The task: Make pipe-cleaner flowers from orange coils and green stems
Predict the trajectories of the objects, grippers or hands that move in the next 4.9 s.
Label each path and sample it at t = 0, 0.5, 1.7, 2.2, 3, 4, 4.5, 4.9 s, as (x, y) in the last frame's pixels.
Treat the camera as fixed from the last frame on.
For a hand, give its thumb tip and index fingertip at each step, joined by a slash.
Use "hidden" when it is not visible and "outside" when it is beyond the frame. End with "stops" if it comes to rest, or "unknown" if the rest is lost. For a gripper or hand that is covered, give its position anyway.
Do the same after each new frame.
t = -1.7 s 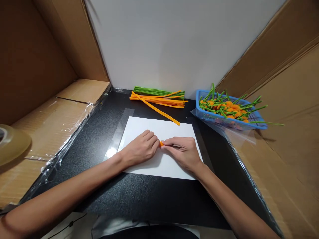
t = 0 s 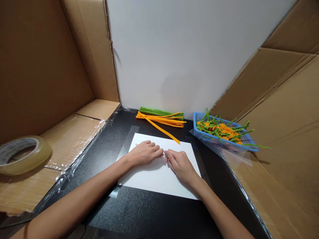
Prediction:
orange pipe-cleaner coil: (152, 143) (147, 138) (149, 142) (149, 142) (155, 143) (161, 147) stops
green pipe cleaner: hidden hidden (155, 110) (179, 113) (202, 145) (201, 147) (200, 144) (190, 144)
thin wooden stick: (164, 155) (171, 144) (173, 137) stops
left hand: (161, 155)/(158, 154) (147, 140)/(146, 139) (142, 107)/(146, 107) (154, 118)/(152, 120) (158, 144)/(157, 144) (165, 148)/(165, 148) (164, 147)/(163, 146) (165, 148)/(163, 146)
right hand: (165, 151)/(167, 164) (181, 148)/(185, 155) (164, 115)/(162, 116) (147, 130)/(146, 127) (170, 144)/(169, 142) (167, 145)/(167, 146) stops

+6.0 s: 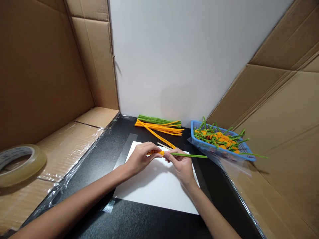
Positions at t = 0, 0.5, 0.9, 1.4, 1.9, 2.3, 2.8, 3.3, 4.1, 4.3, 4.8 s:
orange pipe-cleaner coil: (159, 153) (161, 152) (167, 145) (167, 145) (184, 165) (184, 157) (167, 142) (159, 174) (168, 167) (171, 159) (148, 147)
green pipe cleaner: (177, 155) (181, 151) (184, 146) (187, 145) (202, 171) (194, 157) (176, 144) (164, 173) (176, 168) (184, 160) (161, 154)
left hand: (162, 155)/(161, 154) (160, 158)/(159, 145) (150, 150)/(151, 148) (149, 147)/(149, 149) (157, 162)/(152, 165) (152, 152)/(149, 158) (146, 133)/(147, 135) (158, 145)/(161, 148) (166, 166)/(162, 143) (172, 168)/(169, 156) (163, 153)/(162, 154)
right hand: (166, 153)/(166, 155) (173, 149)/(173, 152) (184, 145)/(185, 145) (185, 145)/(184, 144) (158, 163)/(161, 162) (168, 155)/(168, 153) (188, 143)/(184, 142) (169, 154)/(167, 145) (188, 146)/(183, 148) (196, 144)/(193, 148) (171, 153)/(162, 154)

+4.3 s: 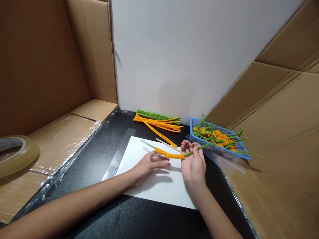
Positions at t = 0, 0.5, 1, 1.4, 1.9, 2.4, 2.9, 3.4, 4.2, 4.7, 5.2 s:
orange pipe-cleaner coil: (169, 155) (147, 143) (147, 136) (145, 135) (145, 136) (146, 137) (145, 139) (152, 161) (154, 161) (155, 162) (155, 165)
green pipe cleaner: (182, 157) (159, 150) (158, 149) (152, 152) (151, 153) (151, 156) (151, 157) (162, 170) (164, 168) (165, 168) (164, 170)
left hand: (171, 165)/(167, 152) (162, 149)/(160, 150) (156, 142)/(154, 144) (144, 133)/(150, 135) (143, 133)/(149, 136) (146, 135)/(150, 136) (146, 135)/(150, 138) (157, 146)/(160, 150) (157, 156)/(152, 160) (160, 157)/(152, 161) (161, 161)/(154, 162)
right hand: (195, 141)/(192, 145) (169, 150)/(161, 149) (171, 149)/(163, 155) (164, 152)/(156, 156) (164, 153)/(156, 156) (164, 153)/(156, 156) (164, 153)/(156, 156) (170, 150)/(167, 143) (171, 152)/(165, 150) (171, 153)/(165, 152) (167, 156)/(159, 156)

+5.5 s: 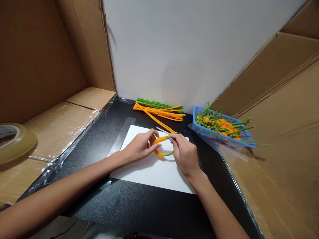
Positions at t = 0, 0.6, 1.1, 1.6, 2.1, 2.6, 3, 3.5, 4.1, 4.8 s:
green pipe cleaner: (167, 155) (165, 148) (162, 151) (162, 150) (161, 151) (161, 149) (162, 149) (161, 149) (158, 146) (159, 152)
left hand: (161, 144)/(158, 140) (157, 140)/(156, 136) (154, 139)/(156, 140) (155, 140)/(158, 141) (156, 140)/(158, 140) (154, 140)/(158, 139) (155, 139)/(158, 138) (155, 140)/(157, 139) (156, 139)/(155, 132) (161, 144)/(160, 136)
right hand: (171, 139)/(167, 139) (173, 137)/(171, 137) (169, 139)/(165, 139) (170, 139)/(166, 140) (168, 140)/(168, 135) (169, 139)/(167, 135) (169, 139)/(167, 139) (167, 142)/(164, 140) (167, 141)/(167, 138) (166, 144)/(163, 137)

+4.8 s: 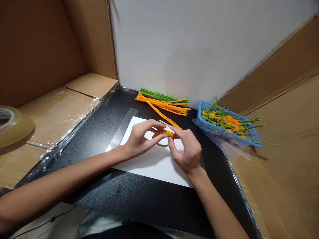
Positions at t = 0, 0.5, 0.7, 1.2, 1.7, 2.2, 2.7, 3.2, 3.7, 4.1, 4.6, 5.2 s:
orange pipe-cleaner coil: (161, 133) (162, 136) (162, 135) (161, 128) (161, 134) (167, 137) (166, 133) (162, 126) (163, 133) (160, 132) (161, 132) (158, 143)
green pipe cleaner: (162, 145) (163, 147) (163, 148) (163, 137) (163, 146) (167, 150) (167, 144) (165, 140) (169, 142) (168, 143) (169, 144) (167, 147)
left hand: (165, 137)/(165, 129) (166, 138)/(169, 134) (166, 137)/(167, 134) (161, 130)/(158, 127) (165, 137)/(166, 130) (168, 142)/(168, 137) (165, 137)/(165, 131) (163, 128)/(161, 124) (164, 135)/(167, 134) (161, 133)/(163, 132) (161, 135)/(166, 130) (164, 137)/(166, 135)
right hand: (171, 138)/(168, 130) (173, 138)/(170, 135) (173, 138)/(171, 136) (169, 135)/(173, 125) (168, 138)/(165, 133) (172, 140)/(171, 136) (172, 137)/(178, 130) (174, 132)/(176, 133) (178, 136)/(173, 132) (178, 134)/(175, 133) (178, 133)/(175, 132) (173, 134)/(169, 135)

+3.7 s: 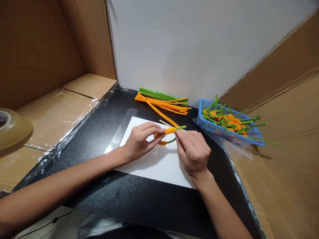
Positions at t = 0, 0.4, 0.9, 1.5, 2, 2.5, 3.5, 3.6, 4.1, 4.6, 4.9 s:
orange pipe-cleaner coil: (163, 133) (160, 132) (160, 132) (157, 144) (157, 140) (156, 141) (155, 141) (154, 135) (160, 130) (160, 130) (157, 133)
green pipe cleaner: (169, 142) (168, 143) (169, 144) (167, 148) (169, 147) (169, 145) (165, 148) (166, 148) (170, 143) (164, 146) (164, 147)
left hand: (164, 135)/(166, 134) (160, 133)/(162, 132) (161, 135)/(165, 130) (163, 137)/(166, 135) (163, 136)/(165, 133) (163, 136)/(165, 133) (163, 135)/(163, 135) (163, 136)/(164, 130) (162, 129)/(161, 124) (161, 130)/(163, 126) (154, 133)/(154, 132)
right hand: (178, 136)/(172, 132) (178, 134)/(174, 133) (178, 133)/(175, 132) (173, 135)/(169, 135) (176, 133)/(173, 133) (174, 132)/(174, 131) (167, 135)/(166, 134) (169, 134)/(169, 133) (176, 130)/(177, 130) (171, 134)/(172, 137) (170, 135)/(170, 136)

